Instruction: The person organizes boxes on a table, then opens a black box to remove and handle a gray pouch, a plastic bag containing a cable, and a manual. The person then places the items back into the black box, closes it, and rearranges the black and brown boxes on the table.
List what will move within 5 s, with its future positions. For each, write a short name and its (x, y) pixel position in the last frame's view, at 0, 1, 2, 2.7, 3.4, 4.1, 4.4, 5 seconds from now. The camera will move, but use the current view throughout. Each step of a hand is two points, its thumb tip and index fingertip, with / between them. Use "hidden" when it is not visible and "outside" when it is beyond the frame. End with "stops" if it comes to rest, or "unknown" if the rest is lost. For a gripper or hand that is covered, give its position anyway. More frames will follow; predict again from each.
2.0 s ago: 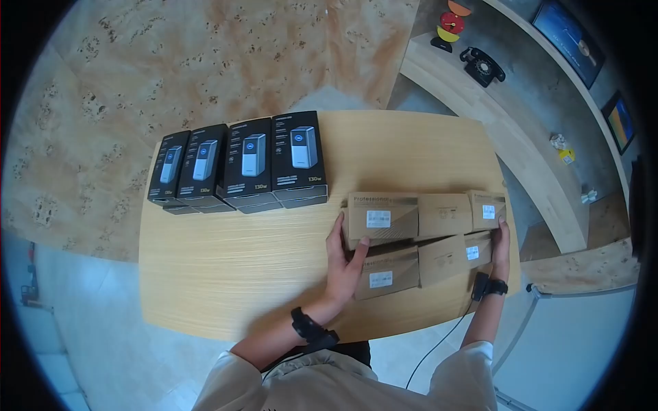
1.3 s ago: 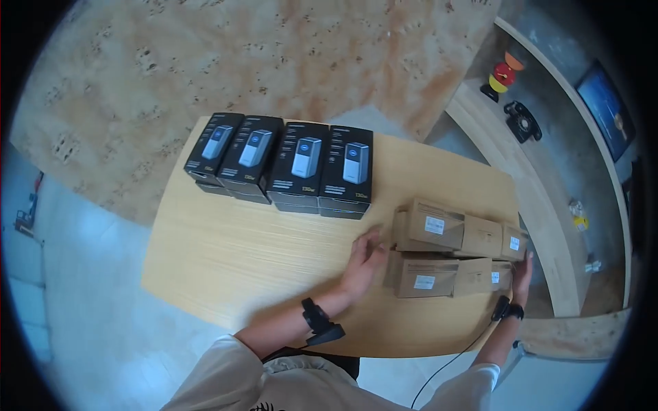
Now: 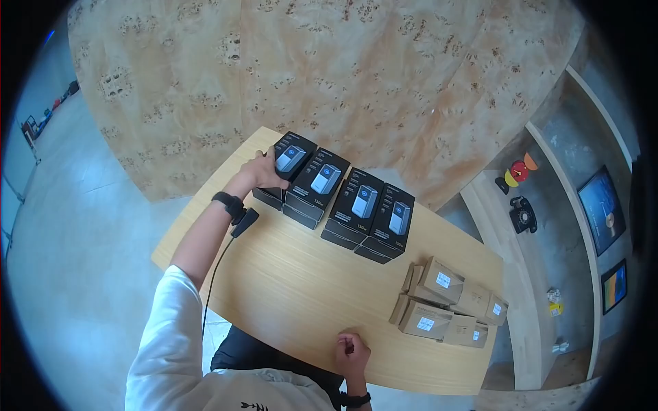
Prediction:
black printed box sleeve: (288, 159) (303, 303) (304, 302) (232, 252) stops
black hinged-lid box: hidden hidden (332, 343) (327, 316) (312, 311) (308, 311) (313, 310) (305, 309)
left hand: (286, 183)/(270, 149) (270, 319)/(255, 285) (283, 292)/(275, 277) (198, 240)/(185, 229) (292, 341)/(277, 309) (300, 319)/(298, 283) (301, 316)/(300, 278) (274, 301)/(277, 280)
right hand: (342, 338)/(340, 338) (330, 320)/(336, 298) (314, 346)/(347, 316) (321, 359)/(357, 334) (327, 344)/(324, 339) (313, 343)/(312, 338) (313, 347)/(310, 342) (296, 349)/(296, 332)

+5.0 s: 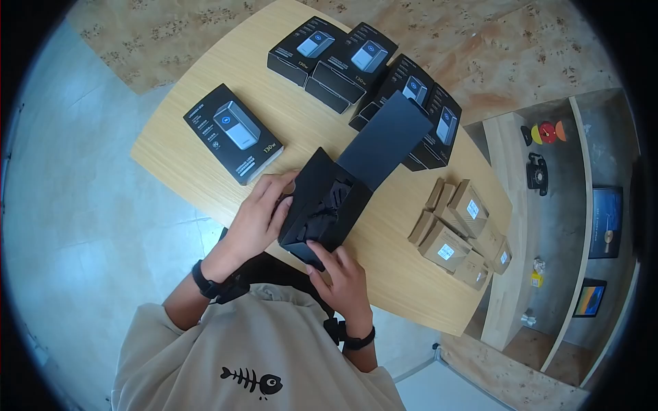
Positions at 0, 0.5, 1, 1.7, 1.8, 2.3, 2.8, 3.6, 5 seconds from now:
black hinged-lid box: (325, 214) (331, 218) (332, 220) (341, 218) stops
gray drawstring pouch: (328, 211) (328, 211) (328, 211) (343, 210) (344, 208) (442, 208) (463, 184) (446, 163) (444, 178)
left hand: (289, 203)/(297, 173) (303, 233)/(301, 198) (305, 270)/(307, 197) (322, 265)/(316, 197) (322, 265)/(316, 195) (379, 218)/(410, 144) (431, 160)/(443, 132) (414, 142)/(406, 145) (423, 200)/(416, 193)
right hand: (310, 267)/(313, 245) (332, 268)/(344, 260) (331, 253)/(347, 238) (342, 214)/(352, 208) (344, 213)/(354, 209) (432, 224)/(439, 210) (454, 202)/(457, 181) (428, 182)/(434, 170) (411, 192)/(412, 183)

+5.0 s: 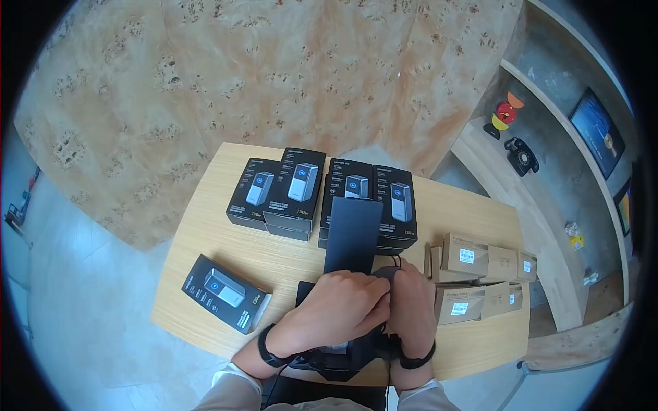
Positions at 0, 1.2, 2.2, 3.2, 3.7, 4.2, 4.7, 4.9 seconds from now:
gray drawstring pouch: (387, 279) (397, 286) (383, 285) (376, 287) (376, 284) (369, 271) (379, 287) (388, 306)
left hand: (382, 303)/(373, 300) (377, 284)/(371, 281) (371, 296)/(370, 270) (361, 267)/(378, 261) (364, 265)/(377, 260) (346, 275)/(349, 257) (367, 339)/(378, 311) (374, 286)/(376, 248)
right hand: (381, 291)/(380, 282) (402, 291)/(400, 278) (434, 262)/(441, 261) (429, 266)/(437, 266) (430, 267)/(438, 267) (448, 265)/(454, 265) (443, 260)/(451, 259) (439, 264)/(446, 262)

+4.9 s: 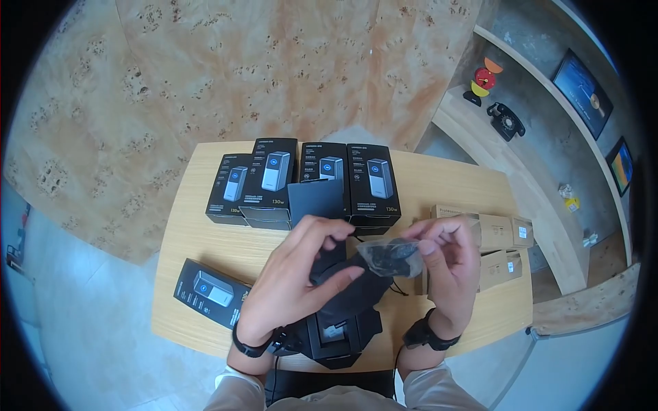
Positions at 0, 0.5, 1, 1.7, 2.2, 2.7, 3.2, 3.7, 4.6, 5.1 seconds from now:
clear plastic bag: (391, 257) (361, 261) (360, 262) (356, 264) (354, 270) (349, 266) (346, 269) (344, 266) (356, 264) (351, 271)
coiled black cable: (391, 257) (358, 262) (357, 264) (348, 265) (347, 270) (343, 271) hidden hidden hidden hidden
left hand: (351, 271)/(347, 231) (361, 281)/(358, 251) (350, 268)/(357, 245) (357, 268)/(360, 243) (355, 268)/(357, 258) (348, 262)/(349, 251) (351, 268)/(354, 259) (347, 264)/(343, 257) (353, 272)/(349, 271) (346, 270)/(343, 274)
right hand: (419, 241)/(427, 237) (379, 261)/(383, 230) (385, 263)/(393, 247) (379, 260)/(382, 249) (376, 264)/(379, 251) (375, 261)/(377, 249) (373, 265)/(376, 254) (369, 268)/(371, 256) (365, 267)/(368, 262) (361, 277)/(363, 268)

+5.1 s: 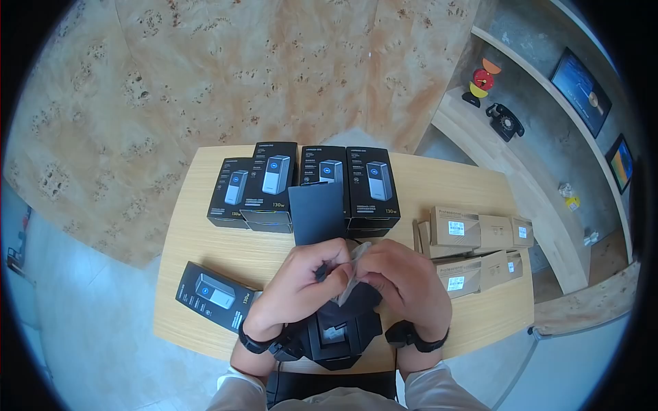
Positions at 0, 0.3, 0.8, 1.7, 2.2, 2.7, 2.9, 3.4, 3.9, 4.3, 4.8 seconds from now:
clear plastic bag: (351, 272) (351, 275) (349, 280) (346, 263) (366, 275) (374, 245) (376, 245) (366, 246) (364, 250) (360, 246) (353, 244)
coiled black cable: hidden hidden hidden (336, 268) (349, 253) (361, 238) (365, 239) (356, 242) stops
left hand: (346, 271)/(342, 275) (342, 273)/(341, 281) (340, 280)/(339, 284) (338, 274)/(330, 265) (362, 287)/(363, 278) (278, 201)/(326, 203) (291, 204)/(328, 190) (357, 273)/(359, 215) (338, 253)/(353, 235) (329, 243)/(339, 231) (336, 252)/(337, 227)
right hand: (361, 278)/(362, 269) (362, 280)/(363, 272) (361, 281)/(364, 273) (362, 281)/(357, 265) (356, 289)/(355, 268) (374, 270)/(371, 225) (374, 272)/(376, 222) (370, 255)/(365, 228) (369, 262)/(366, 239) (389, 246)/(382, 237) (396, 242)/(390, 235)

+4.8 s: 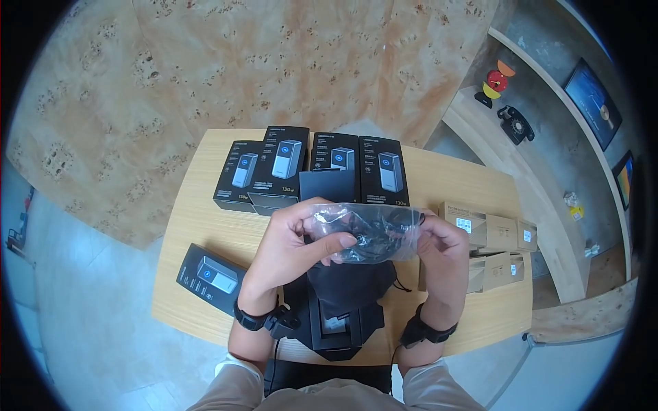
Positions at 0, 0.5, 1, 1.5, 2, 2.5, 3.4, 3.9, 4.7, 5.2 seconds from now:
clear plastic bag: (365, 232) (374, 232) (403, 211) (400, 214) (398, 216) (394, 219) (401, 218) (404, 219) (366, 254) (362, 262)
coiled black cable: (371, 235) (383, 233) (418, 217) (417, 218) (416, 221) (412, 223) (421, 221) (424, 222) (383, 249) (411, 237)
left hand: (347, 240)/(350, 214) (334, 219)/(347, 214) (344, 242)/(353, 209) (341, 244)/(354, 213) (350, 246)/(359, 211) (355, 243)/(363, 218) (349, 244)/(352, 233) (350, 254)/(343, 254) (368, 283)/(369, 228) (359, 280)/(361, 253)
right hand: (409, 234)/(403, 226) (418, 227)/(412, 225) (454, 216)/(441, 212) (450, 215)/(438, 213) (447, 216)/(435, 217) (441, 219)/(432, 216) (448, 217)/(436, 218) (457, 215)/(443, 218) (403, 248)/(406, 245) (416, 240)/(414, 236)

